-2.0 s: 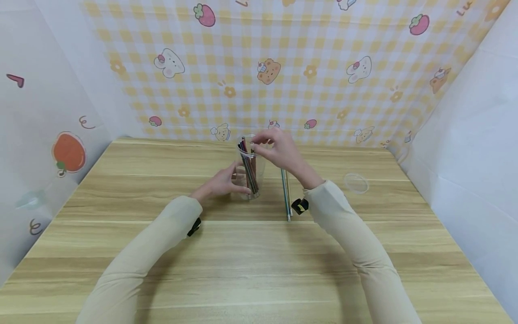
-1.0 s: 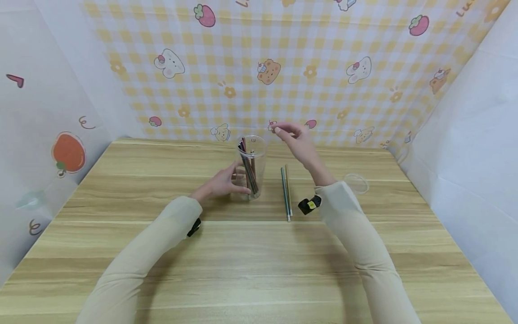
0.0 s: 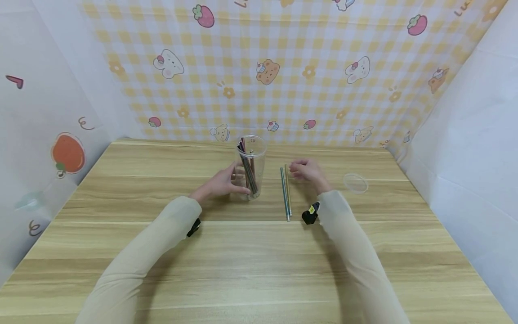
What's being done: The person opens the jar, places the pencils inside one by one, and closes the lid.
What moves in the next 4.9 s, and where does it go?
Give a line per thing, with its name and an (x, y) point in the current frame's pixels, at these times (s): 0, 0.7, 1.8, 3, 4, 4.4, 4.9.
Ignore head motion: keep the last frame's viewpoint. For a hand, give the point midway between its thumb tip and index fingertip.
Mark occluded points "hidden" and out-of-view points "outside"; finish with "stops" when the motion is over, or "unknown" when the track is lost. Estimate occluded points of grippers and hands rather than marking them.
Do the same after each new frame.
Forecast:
yellow pencil: (288, 190) (288, 190) (294, 193) (300, 170) (298, 155) (298, 148) (298, 134)
right hand: (289, 165) (285, 173) (290, 178) (302, 150) (300, 136) (300, 130) (300, 113)

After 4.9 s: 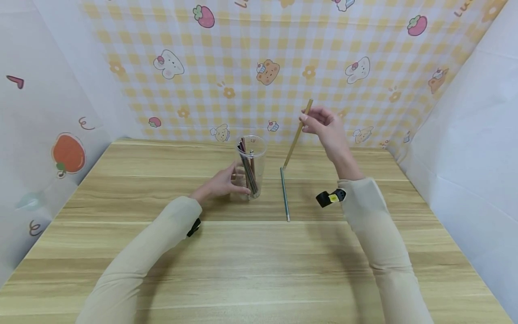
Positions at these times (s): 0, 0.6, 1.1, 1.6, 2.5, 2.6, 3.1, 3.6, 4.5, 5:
yellow pencil: (298, 134) (301, 108) (283, 116) (264, 141) (255, 160) (255, 160) (256, 162) (257, 164) (253, 160) (253, 160)
right hand: (300, 114) (308, 85) (293, 96) (271, 125) (261, 145) (260, 145) (257, 148) (252, 144) (278, 131) (285, 153)

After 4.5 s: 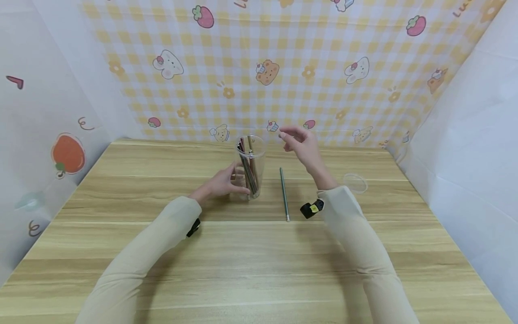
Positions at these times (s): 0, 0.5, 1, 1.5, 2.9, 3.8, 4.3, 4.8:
teal pencil: (284, 194) (284, 194) (284, 194) (284, 194) (292, 178) (295, 140) (302, 118) (299, 108)
right hand: (278, 131) (284, 153) (284, 170) (280, 174) (293, 153) (303, 113) (315, 93) (320, 85)

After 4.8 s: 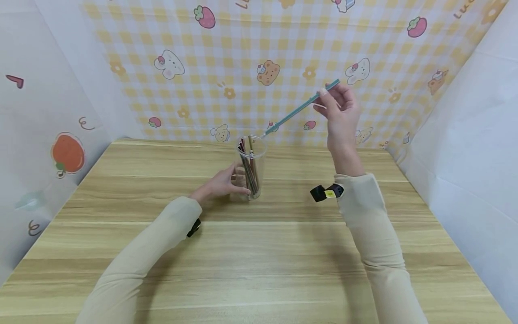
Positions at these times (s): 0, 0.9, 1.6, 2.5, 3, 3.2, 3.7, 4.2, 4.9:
teal pencil: (300, 108) (264, 140) (256, 155) (254, 162) stops
right hand: (322, 86) (275, 120) (265, 134) (266, 133) (301, 126) (317, 130) (342, 152) (358, 169) (359, 183)

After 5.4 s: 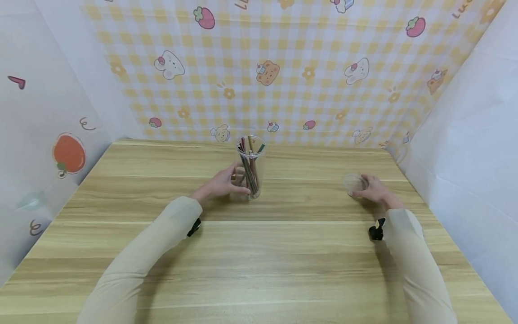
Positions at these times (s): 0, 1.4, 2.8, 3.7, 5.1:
clear round plastic lid: (355, 183) (349, 176) (321, 155) (289, 145) (251, 143)
right hand: (355, 184) (352, 175) (320, 152) (284, 144) (244, 144)

